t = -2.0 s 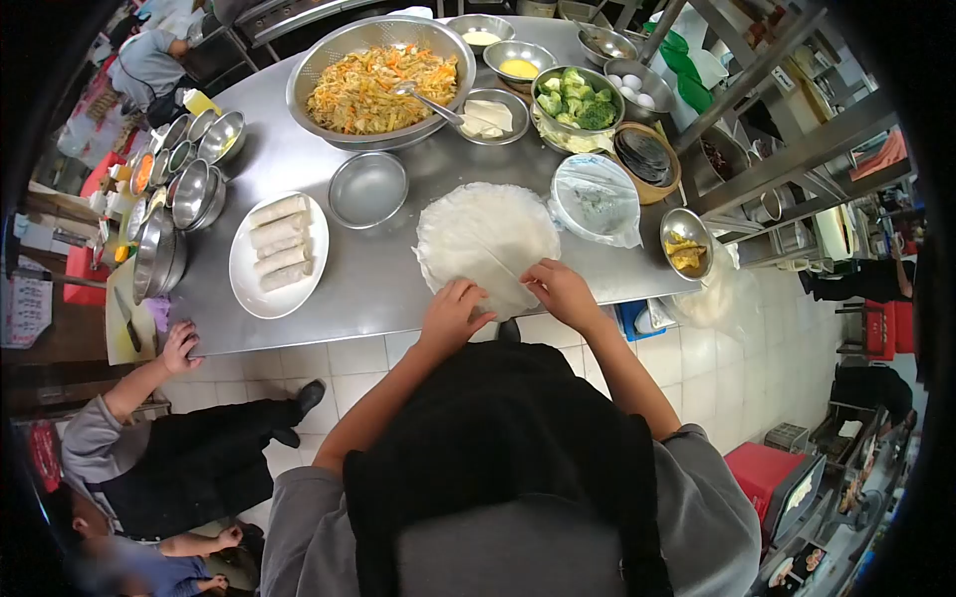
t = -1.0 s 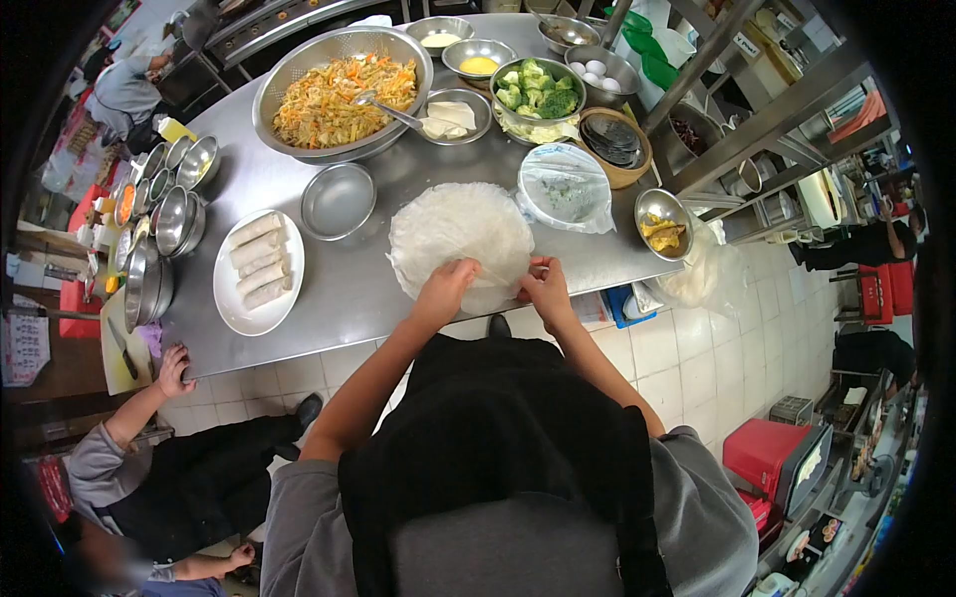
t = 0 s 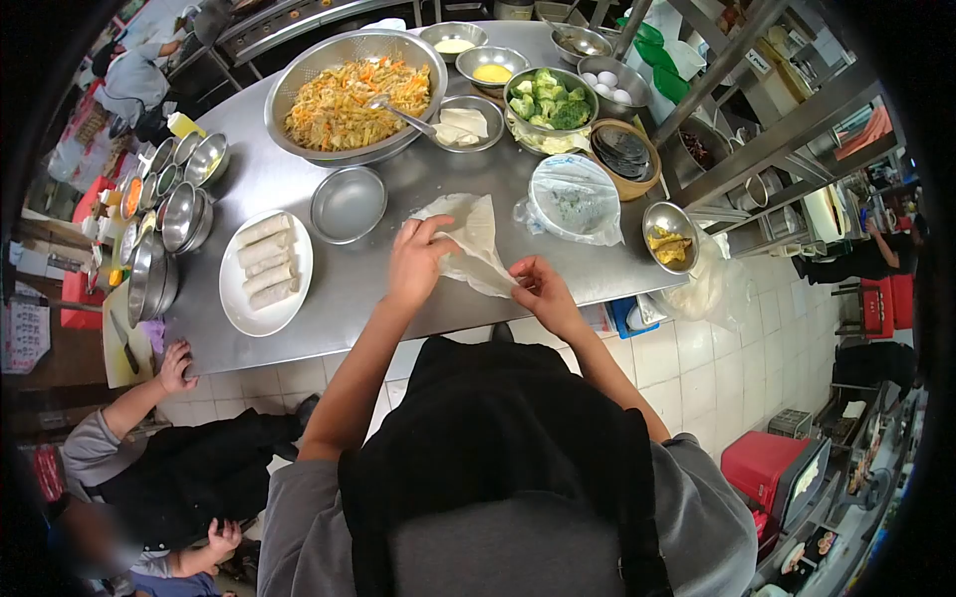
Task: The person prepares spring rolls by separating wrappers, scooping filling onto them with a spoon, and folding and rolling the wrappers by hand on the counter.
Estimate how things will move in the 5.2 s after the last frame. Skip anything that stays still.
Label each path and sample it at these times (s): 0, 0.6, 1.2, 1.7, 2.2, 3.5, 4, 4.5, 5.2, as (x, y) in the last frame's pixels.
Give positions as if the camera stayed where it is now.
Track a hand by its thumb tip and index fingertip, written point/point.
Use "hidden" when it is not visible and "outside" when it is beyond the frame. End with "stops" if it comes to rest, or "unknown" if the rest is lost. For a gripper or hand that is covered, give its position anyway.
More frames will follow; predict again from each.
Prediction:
round white spring roll wrapper: (484, 272) (483, 281) (461, 284) (415, 265) (468, 267) (467, 262) (443, 246) stops
round white spring roll wrapper: (460, 227) (345, 257) (331, 300) stops
left hand: (436, 251)/(451, 249) (309, 267)/(302, 250) (356, 335)/(351, 327) (414, 298)/(390, 259) (426, 304)/(425, 288) (418, 269)/(397, 257) (403, 281)/(395, 258) (410, 304)/(410, 289) (414, 269)/(401, 257)
right hand: (514, 290)/(509, 271) (546, 276)/(531, 264) (492, 240)/(475, 235) (411, 218)/(399, 210) (494, 207)/(478, 194) (491, 211)/(494, 207) (490, 276)/(481, 257) (501, 288)/(500, 281) (493, 262)/(498, 254)

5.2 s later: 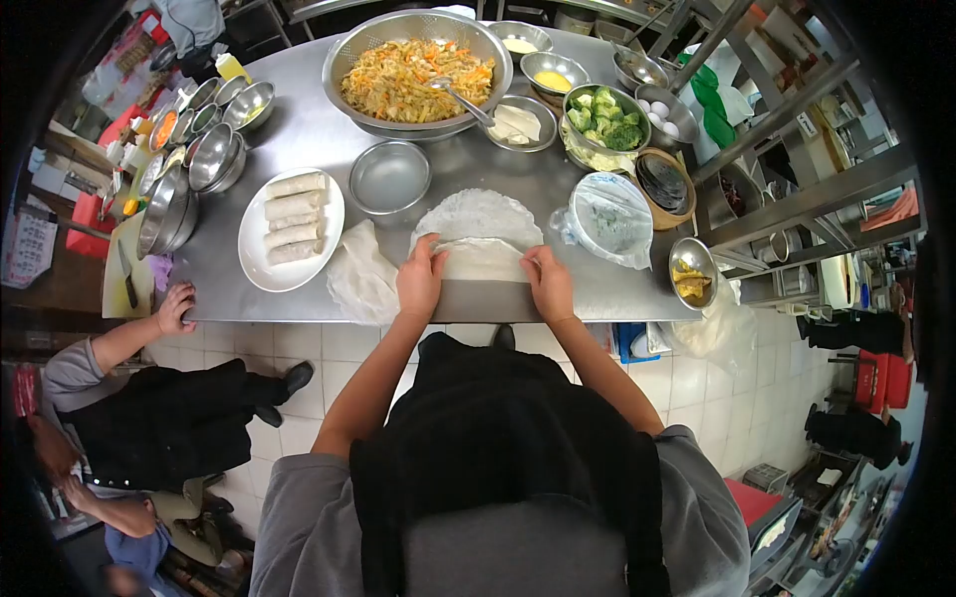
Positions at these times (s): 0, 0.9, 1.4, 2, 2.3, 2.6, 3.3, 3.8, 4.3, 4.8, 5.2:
long metal spoon: (463, 100) (463, 100) (463, 100) (463, 100) (461, 100) (455, 77) (447, 61) (432, 65) (424, 68) (412, 102) (426, 115)
left hand: (445, 254)/(434, 239) (444, 269)/(434, 253) (437, 266)/(428, 253) (466, 280)/(486, 260) (460, 273)/(483, 254) (447, 270)/(465, 254) (430, 267)/(444, 254) (404, 161)/(397, 151) (382, 123)/(382, 129) stops
right hand: (524, 262)/(530, 256) (522, 266)/(525, 259) (504, 252)/(510, 247) (509, 212)/(512, 203) (472, 119)/(480, 103) (470, 84)/(469, 77) (478, 49)/(468, 50) (466, 55)/(446, 55) (446, 69)/(446, 72) (416, 108)/(417, 112) (432, 108)/(424, 113)

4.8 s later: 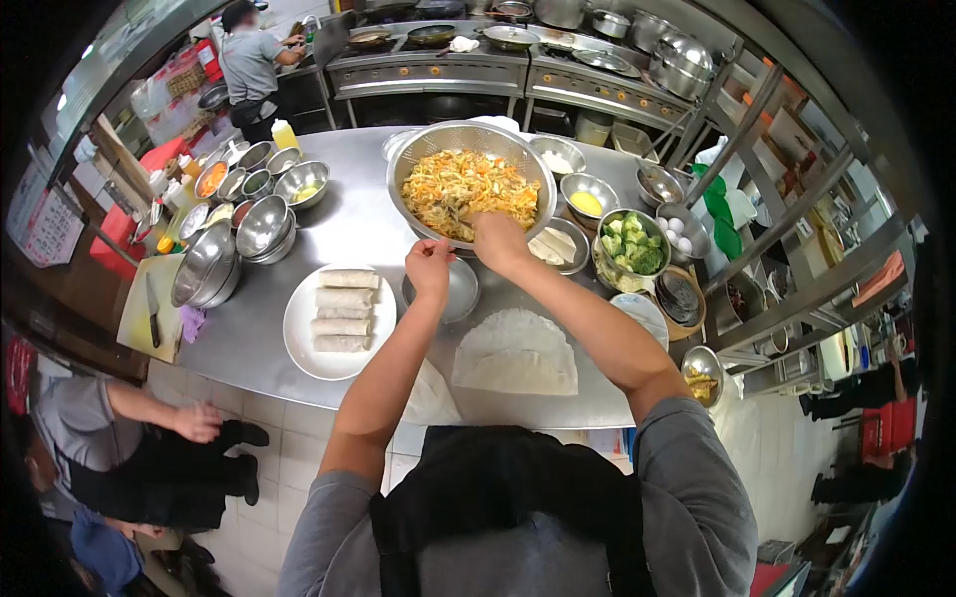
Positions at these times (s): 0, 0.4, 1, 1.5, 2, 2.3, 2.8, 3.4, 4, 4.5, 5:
long metal spoon: (469, 219) (478, 232) (500, 186) (492, 206) (494, 197) (521, 200) (557, 350) (553, 357) (493, 210) (499, 231) (499, 231)
left hand: (444, 238)/(443, 244) (445, 236)/(444, 241) (492, 380)/(495, 373) (492, 391)/(498, 380) (492, 390)/(498, 380) (492, 389)/(498, 378) (493, 388)/(495, 381) (492, 388)/(494, 381) (515, 367)/(517, 360) (511, 362)/(511, 350) (497, 377)/(499, 364)
right hand: (479, 231)/(479, 234) (489, 230)/(481, 233) (521, 195)/(510, 194) (511, 211)/(505, 215) (515, 204)/(506, 206) (545, 209)/(533, 210) (583, 348)/(573, 351) (587, 364)/(576, 359) (518, 240)/(510, 224) (540, 294)/(538, 288) (516, 275)/(515, 270)

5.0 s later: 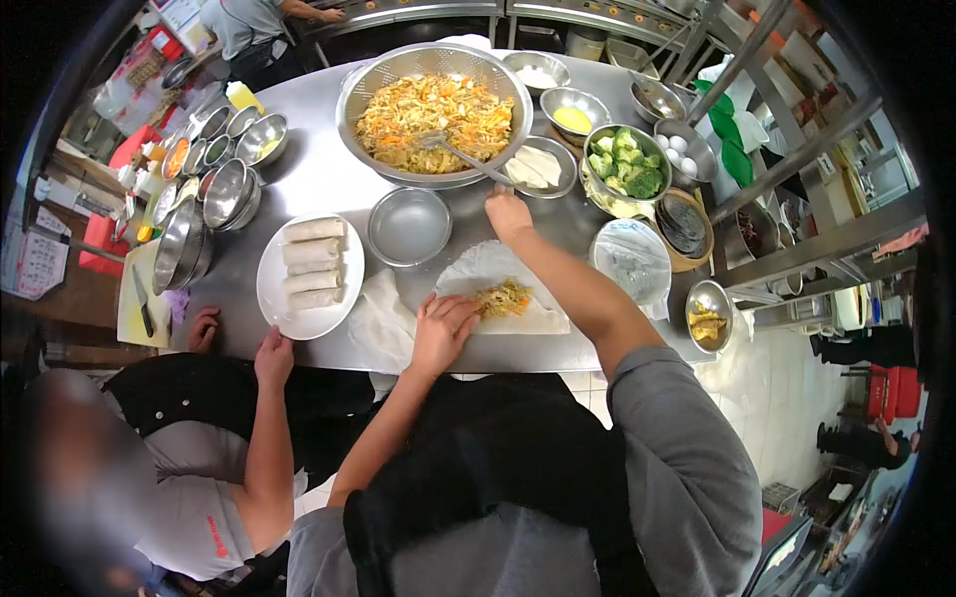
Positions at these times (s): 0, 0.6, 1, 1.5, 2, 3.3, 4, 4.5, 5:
left hand: (474, 321)/(475, 307) (494, 322)/(496, 283) (494, 319)/(493, 292) (491, 318)/(491, 297) (501, 322)/(503, 289) (498, 320)/(502, 291) (499, 322)/(501, 289) (485, 321)/(487, 289) (488, 318)/(490, 287)
right hand: (495, 204)/(494, 198) (514, 300)/(515, 280) (505, 317)/(505, 294) (510, 305)/(512, 294) (514, 318)/(514, 293) (522, 309)/(521, 294) (510, 320)/(510, 294) (527, 320)/(525, 293) (527, 309)/(523, 294)

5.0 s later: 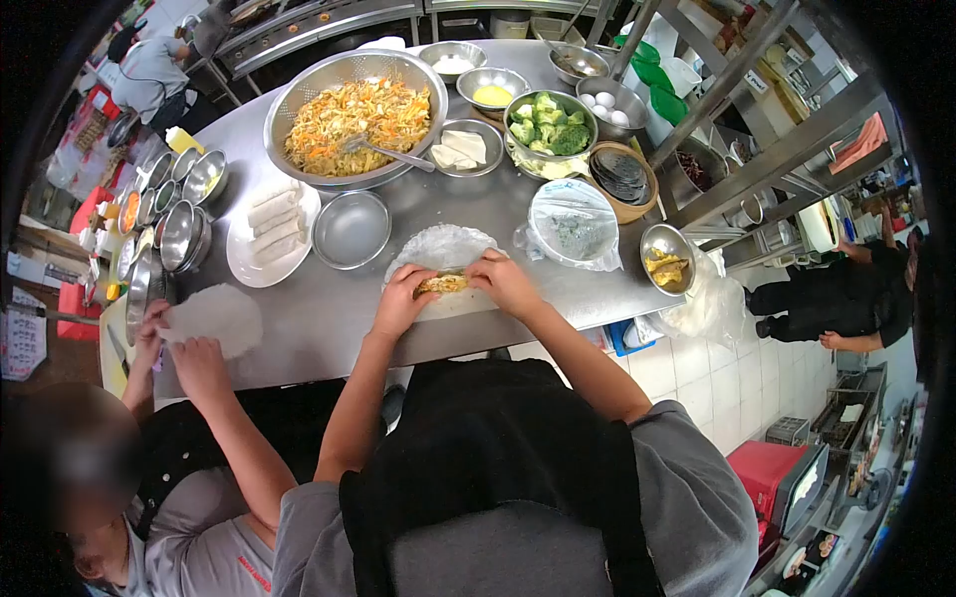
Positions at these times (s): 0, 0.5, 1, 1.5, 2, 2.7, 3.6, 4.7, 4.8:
white plate of spring rolls: (273, 231) (273, 231) (273, 231) (273, 231) (273, 231) (273, 231) (273, 231) (273, 231) (358, 173)
left hand: (439, 302)/(435, 272) (437, 291)/(434, 283) (452, 300)/(448, 272) (458, 301)/(448, 266) (437, 286)/(435, 276) (395, 308)/(378, 302) (489, 253)/(468, 241) (287, 280)/(296, 279) (283, 271)/(297, 269)
right hand: (475, 286)/(468, 272) (477, 289)/(468, 269) (478, 286)/(478, 264) (482, 292)/(471, 262) (503, 284)/(510, 267) (504, 282)/(493, 263) (525, 234)/(525, 222) (427, 136)/(416, 133) (421, 134)/(417, 128)

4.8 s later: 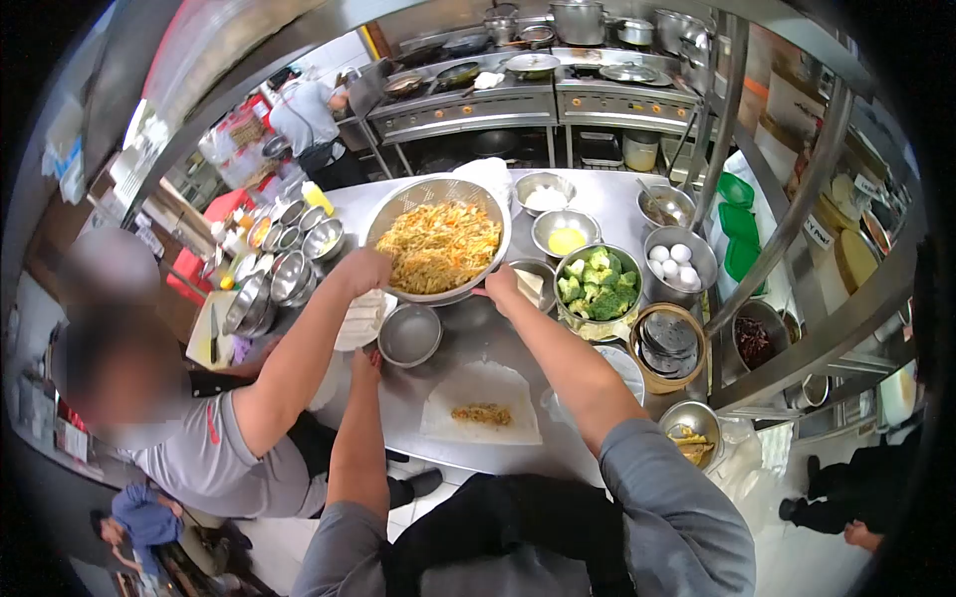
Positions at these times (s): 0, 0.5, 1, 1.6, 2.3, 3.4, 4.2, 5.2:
large steel colander of vegetable filling: (438, 239) (425, 229) (403, 226) (383, 220) (370, 219) stops
shallow empty steel bowl: (409, 334) (409, 334) (409, 334) (409, 334) (409, 334) (416, 321) (417, 301) (417, 301)
bowl covered in plastic film: (615, 379) (615, 379) (615, 379) (615, 379) (615, 379) (615, 379) (610, 392) (606, 410)
left hand: (356, 342)/(369, 344) (358, 342)/(356, 341) (346, 350)/(356, 356) (386, 405)/(376, 401) (396, 415)/(383, 406) (401, 339)/(407, 339) (452, 390)/(447, 378) (506, 299)/(508, 303)
right hand: (485, 269)/(486, 261) (479, 260)/(476, 246) (450, 250)/(451, 244) (427, 245)/(425, 239) (384, 268)/(415, 255) (523, 410)/(524, 385) (556, 387)/(563, 374) (606, 311)/(601, 299)

